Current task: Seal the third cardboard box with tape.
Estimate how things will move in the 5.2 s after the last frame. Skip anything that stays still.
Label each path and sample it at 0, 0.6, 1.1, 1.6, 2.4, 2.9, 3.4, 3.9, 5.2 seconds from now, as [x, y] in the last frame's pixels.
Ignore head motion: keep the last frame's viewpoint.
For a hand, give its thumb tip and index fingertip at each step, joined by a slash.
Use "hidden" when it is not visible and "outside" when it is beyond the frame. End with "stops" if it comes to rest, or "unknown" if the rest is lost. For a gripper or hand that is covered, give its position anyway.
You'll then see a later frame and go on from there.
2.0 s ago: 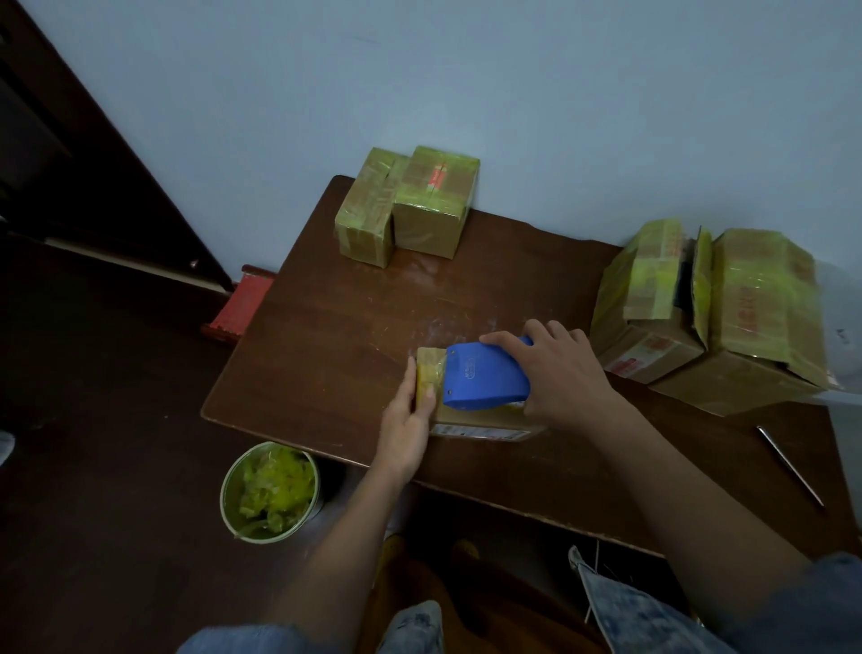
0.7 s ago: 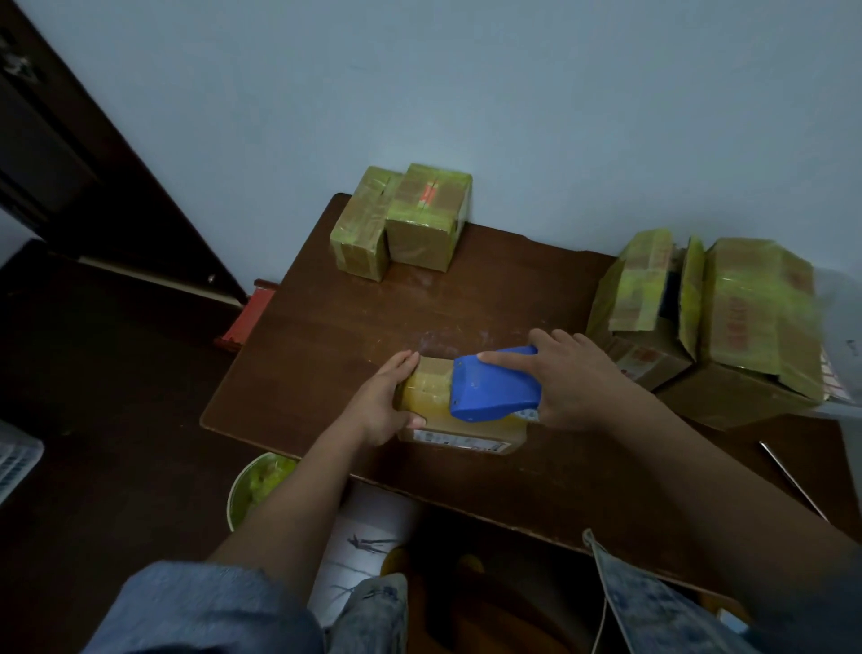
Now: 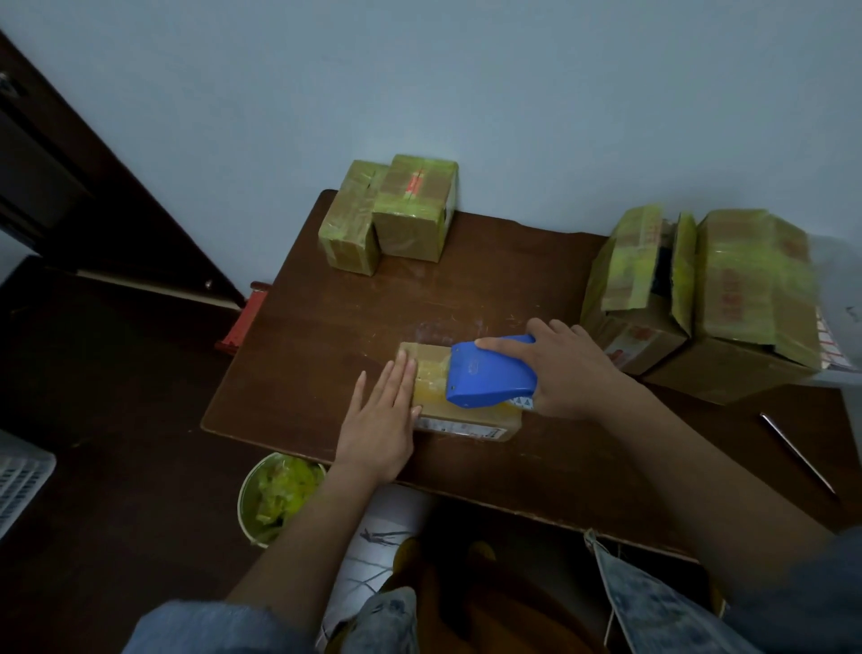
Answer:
small cardboard box with yellow tape: [455, 395] [455, 394] [457, 389] [458, 389] [430, 385] [420, 378] stops
blue tape dispenser: [496, 373] [495, 374] [543, 380] [547, 379] [519, 388] [507, 390] [533, 401] [544, 406] [554, 410]
left hand: [417, 401]/[408, 354] [414, 414]/[436, 366] [428, 412]/[436, 366] [455, 418]/[449, 357] [442, 417]/[447, 357] [455, 415]/[447, 356] [443, 412]/[453, 363] [444, 415]/[462, 368] [477, 381]/[460, 337]
right hand: [516, 380]/[473, 325] [519, 380]/[474, 325] [554, 389]/[523, 329] [563, 390]/[531, 330] [538, 406]/[514, 339] [527, 413]/[506, 341] [556, 415]/[526, 347] [565, 427]/[535, 356] [576, 434]/[550, 360]

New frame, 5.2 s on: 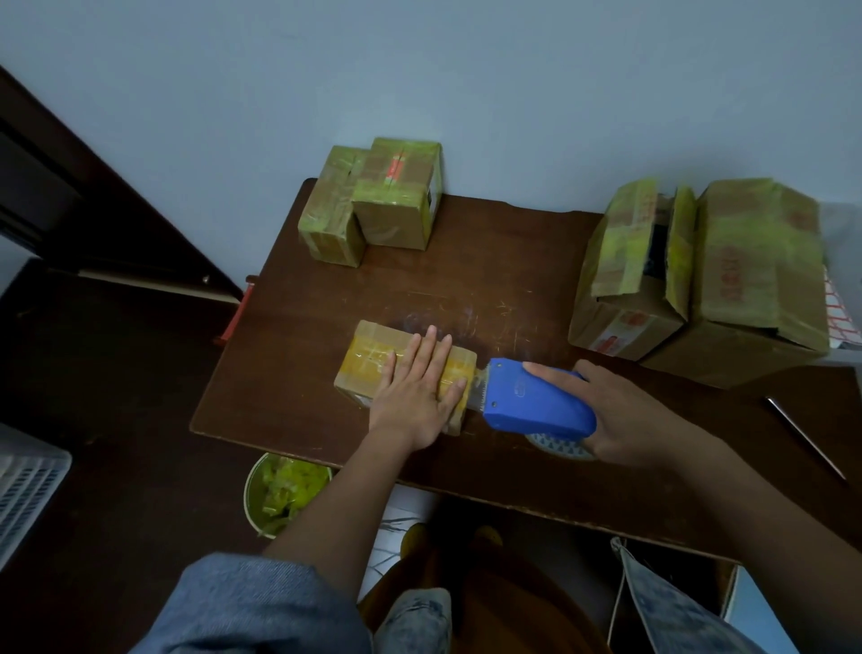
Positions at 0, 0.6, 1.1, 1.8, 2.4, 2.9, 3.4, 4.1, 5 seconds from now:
blue tape dispenser: [541, 405] [566, 415] [544, 410] [538, 385] [528, 408] [535, 422] stops
left hand: [461, 376]/[443, 330] [463, 376]/[444, 330] [470, 381]/[445, 332] [473, 383]/[444, 329] [437, 365]/[402, 309] [371, 362]/[336, 333] [367, 366]/[365, 366] [397, 351]/[372, 364] [379, 324]/[363, 298]
right hand: [565, 428]/[533, 353] [578, 442]/[563, 369] [554, 424]/[523, 359] [525, 418]/[538, 347] [516, 423]/[535, 366] [433, 392]/[478, 355] [417, 392]/[480, 362] [410, 360]/[480, 338] [448, 381]/[459, 356]

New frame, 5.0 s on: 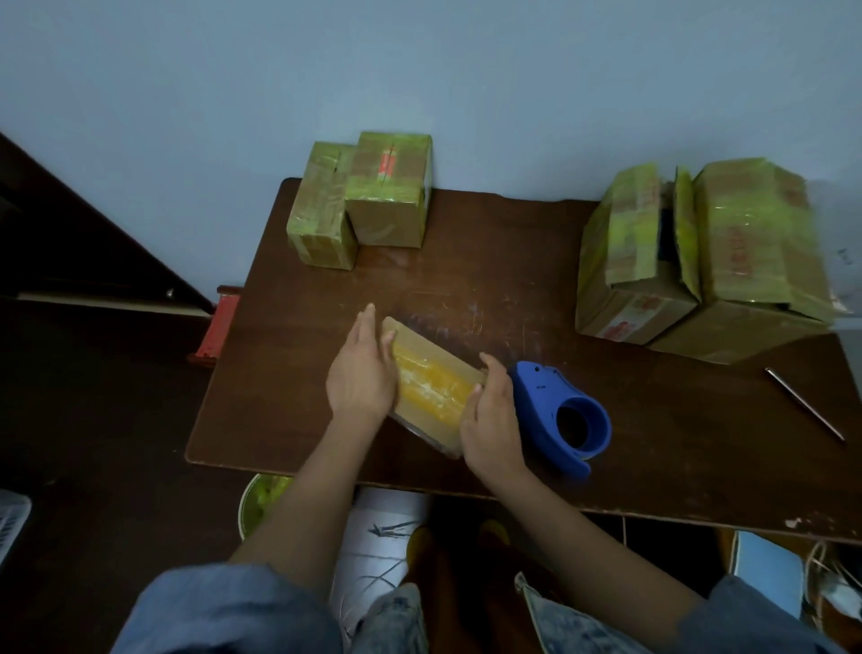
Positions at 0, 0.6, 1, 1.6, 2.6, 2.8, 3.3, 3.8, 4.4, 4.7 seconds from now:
small cardboard box with yellow tape: [431, 387] [427, 373] [421, 372] [443, 363] stops
blue tape dispenser: [560, 415] [560, 415] [560, 415] [554, 405] [573, 398] [572, 414] [563, 436] [552, 434] [579, 438] [571, 438]
left hand: [393, 329]/[371, 302] [415, 356]/[377, 341] [415, 386]/[374, 351] [414, 378]/[407, 361] [477, 358]/[486, 335] [485, 362]/[509, 365] [469, 392]/[474, 392] [445, 385]/[450, 395] [419, 392]/[417, 407] [396, 388]/[397, 407]
right hand: [471, 382]/[478, 355] [451, 388]/[463, 375] [460, 375]/[458, 394] [524, 424]/[559, 421] [572, 414]/[575, 391] [571, 425]/[563, 402] [550, 449]/[542, 427] [529, 430]/[522, 426] [548, 443]/[555, 423] [540, 451]/[561, 429]

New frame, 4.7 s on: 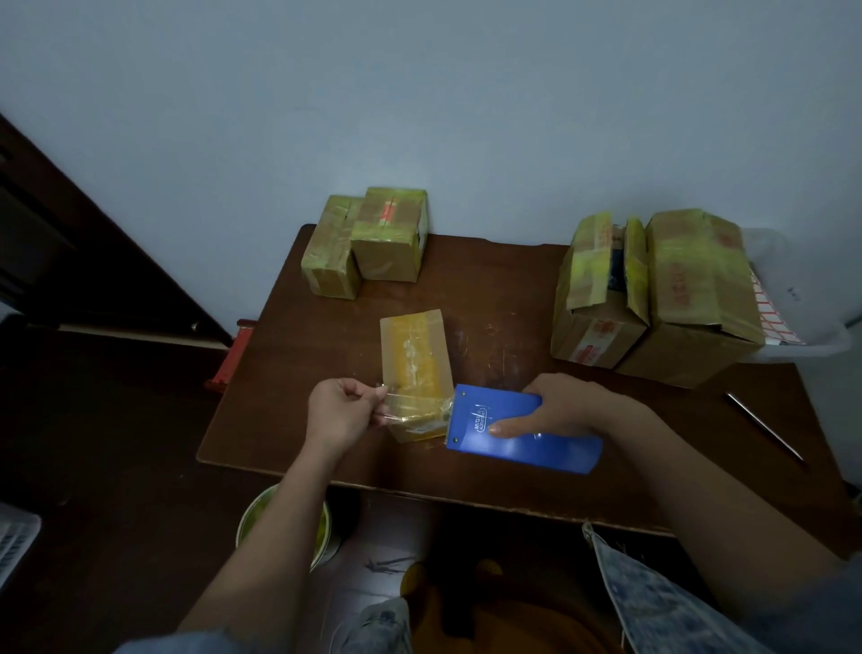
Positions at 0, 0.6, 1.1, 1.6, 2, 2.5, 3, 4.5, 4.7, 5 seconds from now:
small cardboard box with yellow tape: [418, 372] [418, 372] [418, 372] [418, 372] [418, 372] [418, 372] [451, 365] [427, 359] stops
blue tape dispenser: [523, 429] [556, 419] [555, 408] [551, 405] [545, 407] [539, 414] [560, 425] [564, 408] [548, 380] [537, 404]
left hand: [381, 389]/[380, 404] [364, 408]/[363, 424] [366, 410]/[369, 429] [367, 411]/[370, 428] [376, 415]/[378, 430] [381, 407]/[378, 417] [416, 388]/[423, 349] [460, 384]/[454, 347] [461, 382]/[453, 347] [443, 371]/[446, 336]
right hand: [489, 430]/[522, 429] [511, 422]/[547, 405] [512, 415]/[564, 392] [509, 413]/[560, 391] [506, 415]/[556, 394] [502, 418]/[551, 399] [520, 425]/[569, 410] [524, 393]/[564, 391] [514, 386]/[548, 398] [508, 418]/[532, 420]

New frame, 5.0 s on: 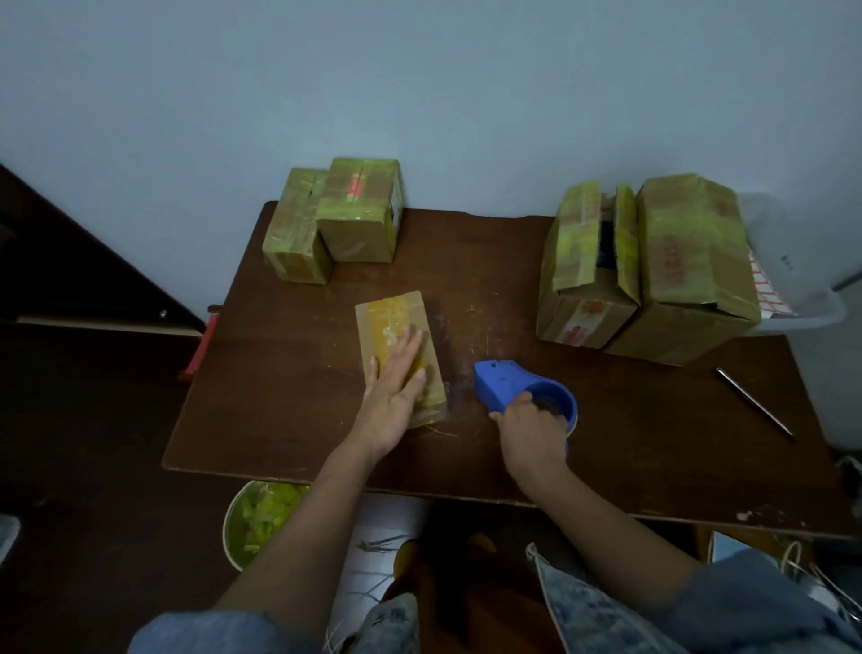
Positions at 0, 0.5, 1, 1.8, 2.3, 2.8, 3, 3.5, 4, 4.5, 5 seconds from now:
left hand: [421, 365]/[423, 326] [358, 407]/[346, 376] [366, 406]/[358, 389] [380, 394]/[363, 374] [373, 378]/[392, 384] [390, 384]/[391, 384] [387, 388]/[390, 383] [384, 391]/[371, 373] [379, 380]/[383, 372] [378, 382]/[376, 377] [381, 399]/[372, 356]
right hand: [492, 408]/[518, 409] [498, 414]/[520, 408] [438, 406]/[437, 369] [447, 395]/[458, 366] [420, 370]/[424, 382] [414, 376]/[429, 388] [426, 379]/[429, 394] [442, 378]/[436, 402] [443, 374]/[440, 371] [439, 372]/[438, 378] [431, 383]/[443, 342]

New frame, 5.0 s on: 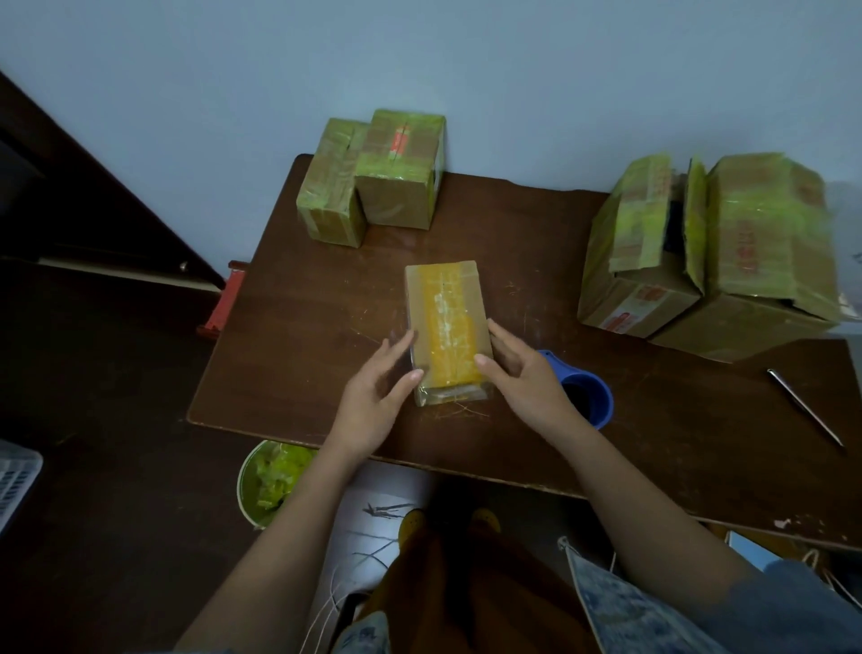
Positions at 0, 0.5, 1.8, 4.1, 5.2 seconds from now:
left hand: [420, 373]/[412, 327] [447, 399]/[433, 353] [435, 394]/[434, 352] [422, 385]/[404, 336] [403, 342]/[409, 328]
right hand: [474, 360]/[487, 318] [442, 392]/[475, 321] [466, 384]/[472, 321] [476, 336]/[478, 318] [472, 349]/[473, 332]

